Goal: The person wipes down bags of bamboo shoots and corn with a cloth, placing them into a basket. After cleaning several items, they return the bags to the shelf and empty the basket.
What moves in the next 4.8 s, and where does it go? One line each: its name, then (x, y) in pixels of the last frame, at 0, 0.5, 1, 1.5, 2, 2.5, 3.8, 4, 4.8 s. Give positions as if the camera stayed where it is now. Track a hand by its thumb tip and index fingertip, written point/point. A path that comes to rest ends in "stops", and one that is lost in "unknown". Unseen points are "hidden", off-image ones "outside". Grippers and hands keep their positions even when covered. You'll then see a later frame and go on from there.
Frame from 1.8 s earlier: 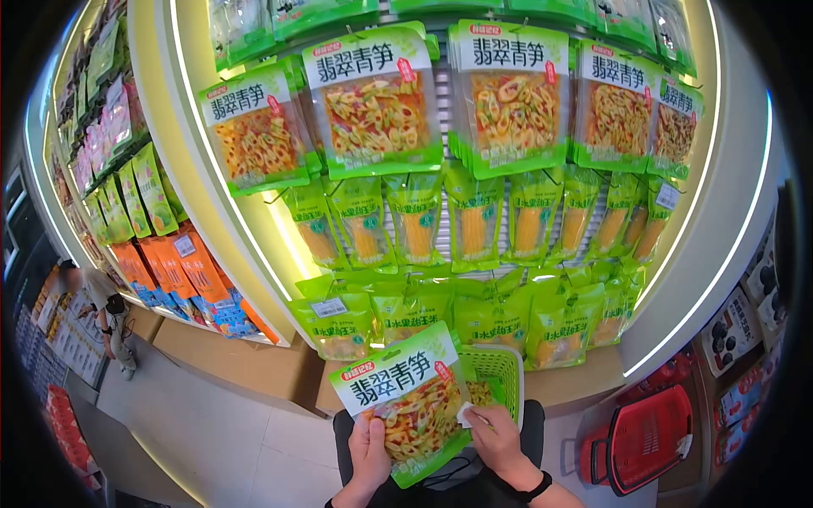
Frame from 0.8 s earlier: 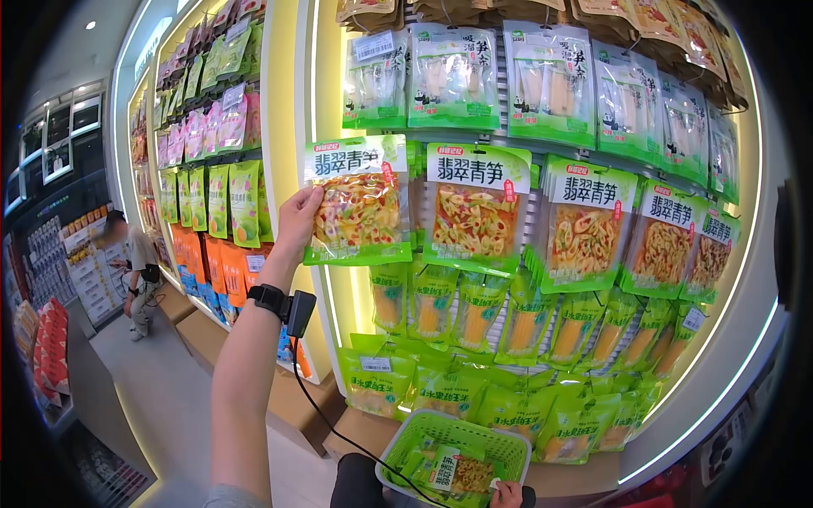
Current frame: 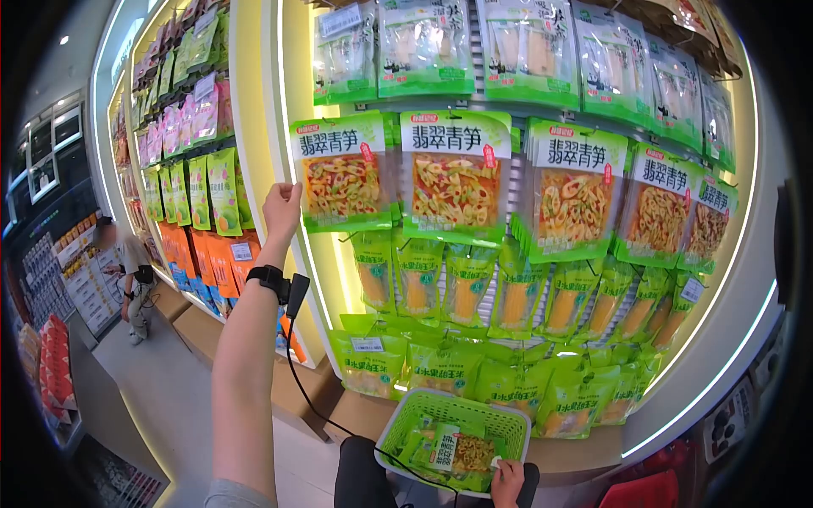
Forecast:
green and white bag of bamboo shoots: (466, 452) (466, 452) (477, 448) (476, 444) (464, 434) (460, 446) (456, 440) (457, 453) (450, 453)
small white cloth: (497, 462) (497, 462) (501, 459) (502, 459) (513, 459) (473, 464) (450, 477) (492, 449) (488, 438)
left hand: (300, 183)/(293, 189) (434, 448)/(430, 438) (460, 448)/(451, 438) (479, 453)/(466, 440) (456, 445)/(457, 436) (440, 455)/(453, 446) (434, 458)/(445, 442) (442, 469)/(451, 451) (436, 475)/(439, 453)
right hand: (500, 469)/(501, 462) (502, 471)/(502, 464) (505, 467)/(506, 459) (506, 466)/(506, 459) (514, 465)/(517, 459) (471, 470)/(477, 459) (468, 487)/(467, 473) (487, 465)/(488, 450) (486, 457)/(490, 440)

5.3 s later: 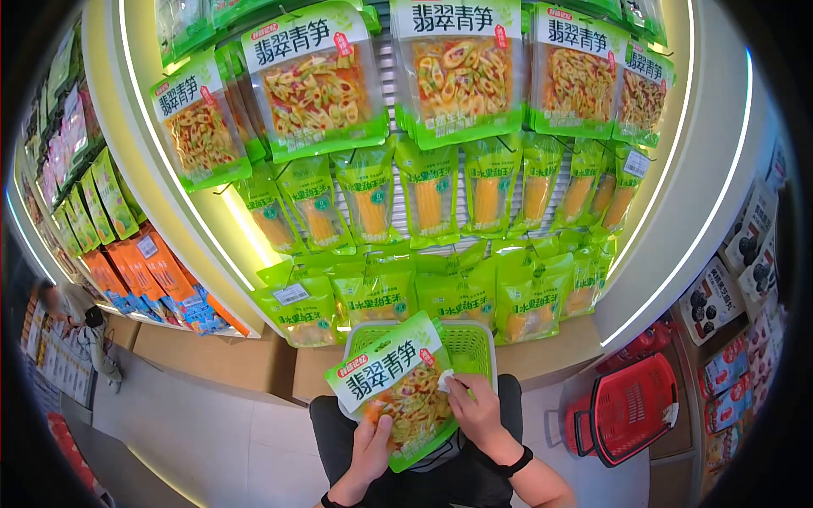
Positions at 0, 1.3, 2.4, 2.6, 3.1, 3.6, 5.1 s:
green and white bag of bamboo shoots: (401, 394) (592, 79) (576, 87) (576, 87) (576, 87) (576, 87) hidden
small white cloth: (446, 380) (452, 389) (463, 386) (450, 401) (405, 425) (482, 366) (475, 362)
left hand: (386, 415)/(390, 395) (586, 66)/(581, 61) (469, 350)/(471, 331) (434, 406)/(434, 386) (393, 433)/(394, 424) (347, 379)/(335, 372) (409, 411)/(415, 383)
right hand: (454, 397)/(449, 381) (455, 395)/(454, 384) (469, 390)/(471, 383) (457, 401)/(457, 393) (403, 432)/(401, 420) (481, 367)/(484, 365) (476, 365)/(480, 360)

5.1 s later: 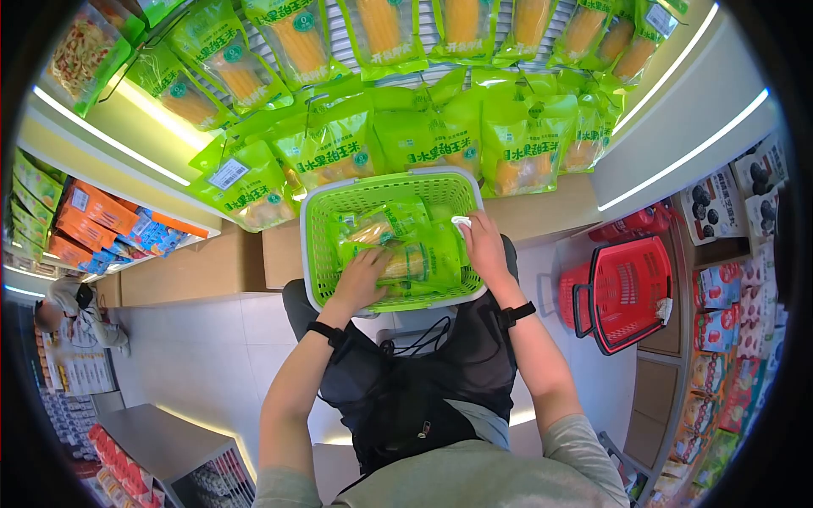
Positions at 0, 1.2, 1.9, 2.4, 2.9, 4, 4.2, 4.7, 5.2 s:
green bag of corn on the cob: (409, 263) (323, 276) (346, 326) (332, 327) (345, 328) (339, 338) (310, 328) (291, 318) (277, 294)
small white cloth: (461, 224) (469, 222) (347, 315) (345, 390) (334, 373) (325, 330) (336, 376) (375, 371) (359, 354)
green plastic basket: (394, 241) (391, 240) (376, 250) stops
left hand: (388, 288)/(391, 253) (310, 290)/(345, 262) (348, 375)/(376, 315) (289, 329)/(354, 296) (297, 333)/(351, 300) (304, 358)/(375, 335) (286, 343)/(339, 298) (299, 344)/(317, 286) (331, 313)/(300, 289)
right hand: (462, 227)/(467, 221) (469, 227)/(472, 216) (376, 335)/(347, 313) (376, 402)/(345, 387) (373, 390)/(341, 374) (362, 353)/(332, 327) (370, 391)/(340, 375) (381, 372)/(367, 366) (367, 352)/(359, 343)

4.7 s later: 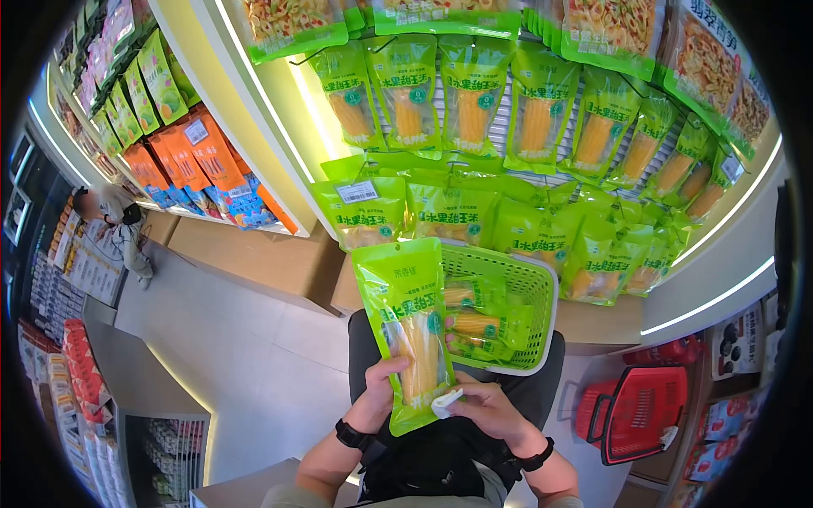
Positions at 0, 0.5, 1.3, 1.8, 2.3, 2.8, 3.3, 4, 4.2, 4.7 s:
green bag of corn on the cob: (408, 334) (393, 311) (307, 141) (317, 134) (327, 111) (334, 112) stops
small white cloth: (446, 403) (437, 385) (515, 362) (508, 361) (514, 360) (514, 361) (519, 351) (512, 341) stops
green plastic basket: (476, 306) (476, 306) (466, 305) (463, 301) (462, 302) (456, 305) (466, 304) (523, 296) (530, 294) (534, 300)
left hand: (404, 357)/(428, 317) (431, 343)/(407, 315) (324, 154)/(307, 135) (334, 141)/(320, 126) (349, 128)/(324, 113) (352, 127)/(334, 112) (417, 272)/(415, 257) (445, 309)/(449, 278) (446, 310)/(450, 279) (448, 319)/(449, 285)
right hand: (451, 405)/(440, 397) (443, 386)/(441, 376) (516, 366)/(514, 360) (508, 364)/(508, 358) (514, 365)/(513, 358) (514, 366)/(513, 358) (519, 354)/(518, 349) stops

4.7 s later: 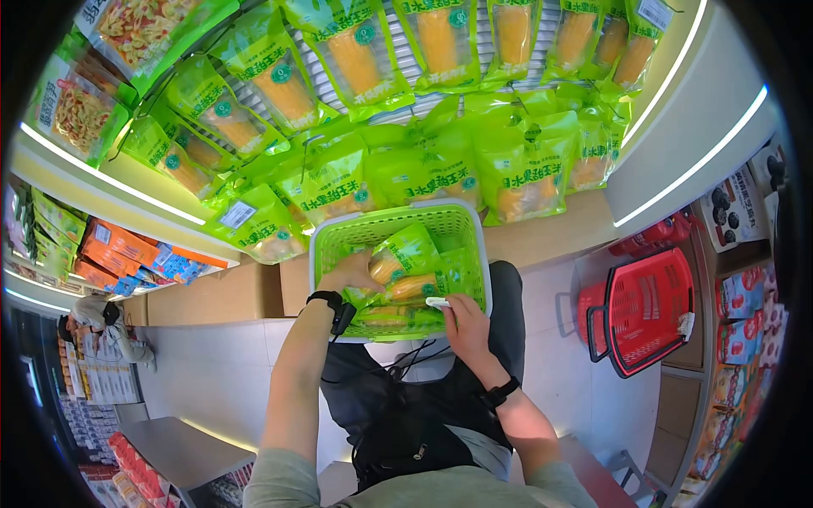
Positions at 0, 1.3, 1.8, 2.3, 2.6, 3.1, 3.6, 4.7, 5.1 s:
green bag of corn on the cob: (394, 260) hidden hidden (376, 342) (381, 338) (354, 344) (370, 368) (305, 354) (313, 351)
small white cloth: (437, 302) hidden hidden hidden (349, 372) (352, 421) (346, 389) (346, 418) (379, 361)

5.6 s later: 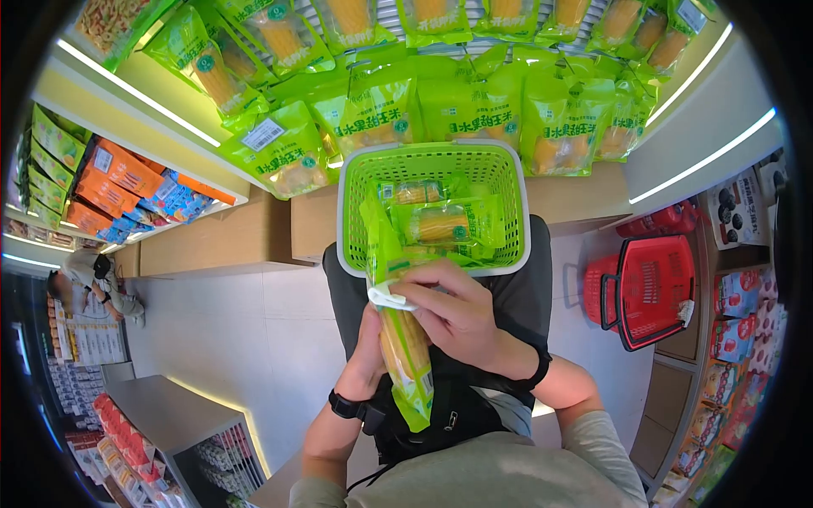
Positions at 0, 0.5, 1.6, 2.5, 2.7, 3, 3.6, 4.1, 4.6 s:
green bag of corn on the cob: (399, 317) (356, 287) (234, 89) (225, 77) (224, 68) (240, 53) (260, 34) stops
small white cloth: (389, 297) (360, 342) (490, 224) (487, 222) (487, 224) (487, 224) (488, 223) (490, 219) (503, 216)
green plastic basket: (433, 210) (433, 210) (426, 209) (425, 210) (427, 211) (426, 211) (429, 210) (438, 205) (447, 198)
left hand: (363, 310)/(410, 293) (330, 283)/(375, 273) (242, 97)/(223, 85) (227, 72)/(217, 65) (224, 69)/(218, 63) (240, 50)/(232, 48) (274, 54)/(255, 53) (414, 215)/(409, 196) (451, 237)/(446, 197)
right hand: (411, 297)/(398, 283) (388, 342)/(370, 331) (494, 232)/(496, 226) (496, 230)/(496, 224) (496, 231)/(496, 225) (496, 232)/(496, 227) (497, 231)/(497, 225) (499, 230)/(499, 220) (509, 229)/(511, 216)

